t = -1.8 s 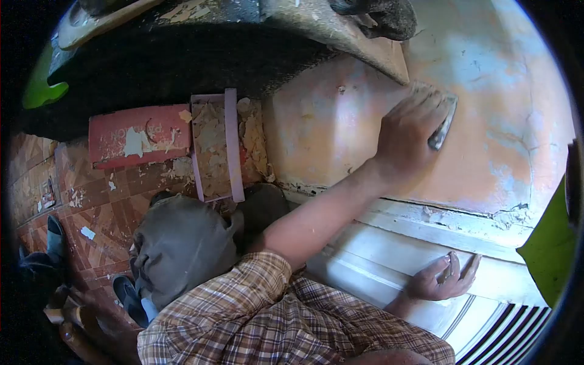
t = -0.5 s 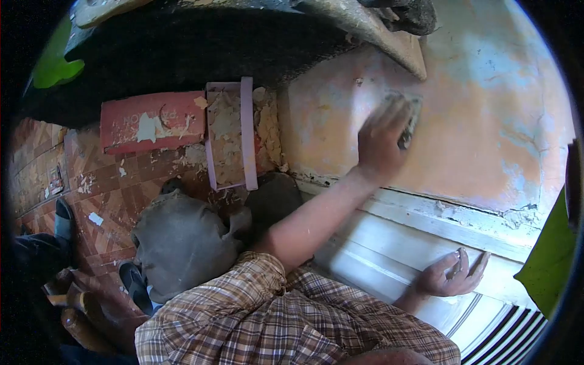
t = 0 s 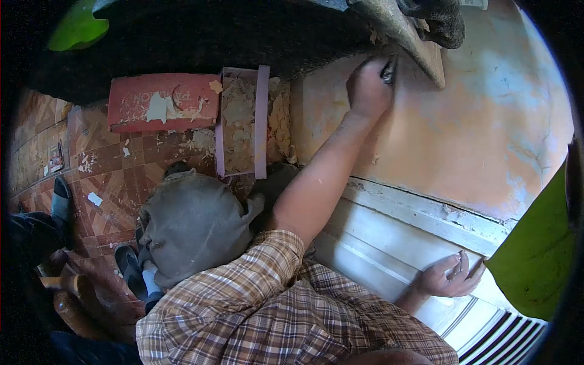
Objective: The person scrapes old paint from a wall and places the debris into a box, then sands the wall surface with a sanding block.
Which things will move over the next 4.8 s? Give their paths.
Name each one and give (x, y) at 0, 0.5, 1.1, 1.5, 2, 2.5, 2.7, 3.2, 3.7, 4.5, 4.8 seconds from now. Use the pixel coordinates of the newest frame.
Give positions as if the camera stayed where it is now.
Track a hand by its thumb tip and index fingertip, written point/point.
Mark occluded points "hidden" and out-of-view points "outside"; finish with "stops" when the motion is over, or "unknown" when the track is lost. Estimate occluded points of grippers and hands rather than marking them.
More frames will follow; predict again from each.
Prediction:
small rectangular sanding block: (388, 71) (340, 76) (408, 98) (353, 75) (315, 111) (309, 97) (307, 92) (308, 98) (310, 105) (388, 130) (454, 190)
left hand: (385, 75)/(387, 61) (342, 69)/(340, 70) (412, 103)/(414, 88) (357, 75)/(350, 65) (318, 108)/(312, 107) (303, 93)/(299, 92) (306, 89)/(295, 79) (299, 90)/(292, 88) (313, 114)/(302, 110) (380, 132)/(390, 114) (448, 198)/(462, 179)

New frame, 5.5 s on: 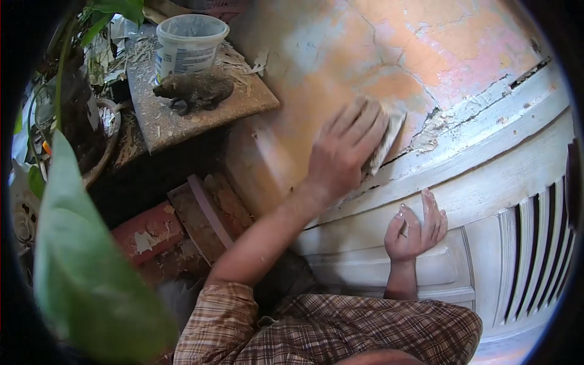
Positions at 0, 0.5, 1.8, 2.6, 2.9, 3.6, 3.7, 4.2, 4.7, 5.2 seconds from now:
small rectangular sanding block: (383, 135) (364, 114) (303, 68) (304, 61) (303, 61) (293, 53) (301, 64) (318, 75) (306, 68) (296, 59)
left hand: (378, 143)/(386, 116) (361, 127)/(354, 90) (305, 81)/(300, 55) (299, 72)/(297, 66) (301, 72)/(301, 68) (290, 65)/(290, 60) (298, 75)/(300, 72) (319, 82)/(314, 76) (307, 67)/(299, 58) (296, 65)/(292, 59)

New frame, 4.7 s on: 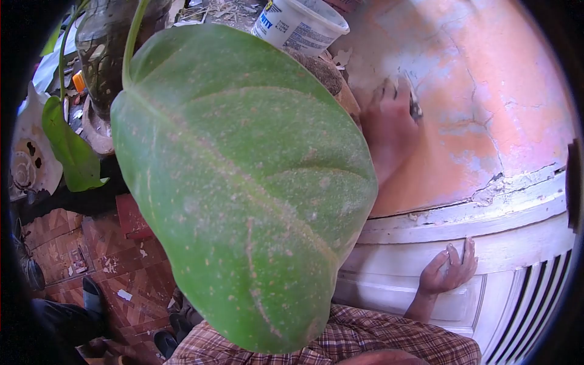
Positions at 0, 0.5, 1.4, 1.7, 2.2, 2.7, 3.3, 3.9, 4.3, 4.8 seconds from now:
small rectangular sanding block: (410, 98) (399, 83) (411, 105) (407, 100) (409, 102) (401, 137) (372, 139) (394, 126) (396, 111) (395, 107)
left hand: (411, 97)/(406, 85) (398, 90)/(394, 81) (409, 110)/(402, 102) (405, 106)/(400, 101) (406, 102)/(400, 97) (404, 146)/(404, 119) (377, 144)/(372, 128) (397, 137)/(396, 116) (418, 118)/(412, 109) (413, 100)/(407, 102)

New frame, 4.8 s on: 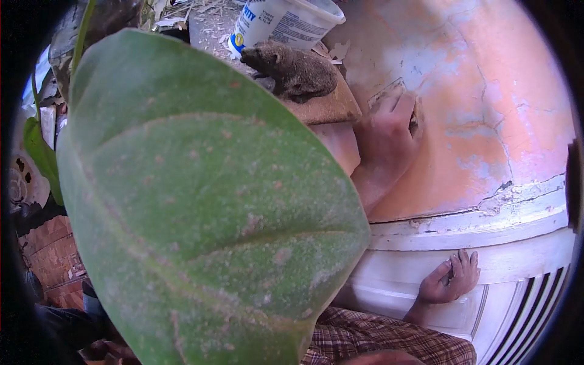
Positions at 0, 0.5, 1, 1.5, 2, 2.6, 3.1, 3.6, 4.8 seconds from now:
small rectangular sanding block: (398, 106) (389, 95) (392, 103) hidden hidden hidden (283, 215) (288, 216) (297, 214)
left hand: (417, 98)/(411, 101) (402, 94)/(397, 99) (406, 95)/(401, 92) (410, 172)/(402, 148) (334, 174)/(329, 160) (286, 206)/(282, 206) (274, 209)/(273, 208) (283, 207)/(287, 206) (296, 203)/(299, 209)

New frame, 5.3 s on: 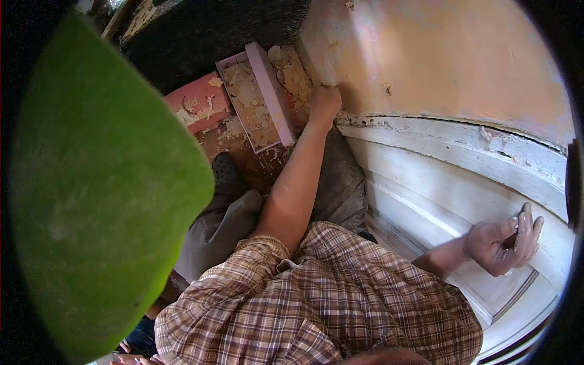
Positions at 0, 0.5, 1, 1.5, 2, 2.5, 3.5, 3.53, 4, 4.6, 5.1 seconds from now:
small rectangular sanding block: (332, 91) (331, 96) (329, 97) (327, 98) (318, 90) (316, 84) (311, 72) (311, 71) hidden hidden outside
left hand: (333, 92)/(336, 97) (326, 86)/(328, 91) (332, 97)/(328, 94) (330, 102)/(324, 105) (323, 92)/(314, 91) (314, 91)/(311, 93) (318, 76)/(305, 78) (317, 77)/(305, 78) (306, 73)/(300, 75) (310, 44)/(298, 48) outside

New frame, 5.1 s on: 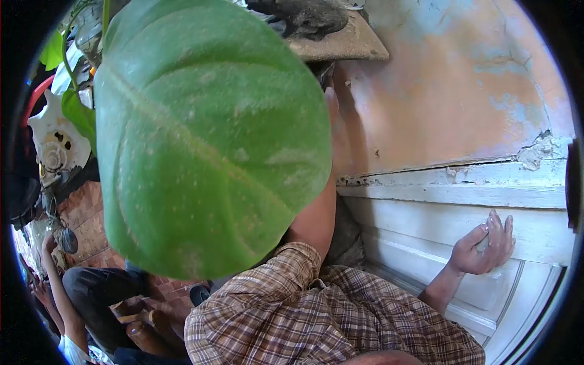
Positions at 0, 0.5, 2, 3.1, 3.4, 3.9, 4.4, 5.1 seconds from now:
small rectangular sanding block: (327, 77) (398, 106) (414, 32) (395, 1) (431, 28) (488, 61) (485, 65) (503, 17)
left hand: (329, 76)/(322, 71) (396, 118)/(399, 96) (410, 42)/(412, 17) (394, 18)/outside (424, 44)/(428, 14) (476, 74)/(478, 34) (472, 74)/(480, 34) (491, 24)/(497, 16)

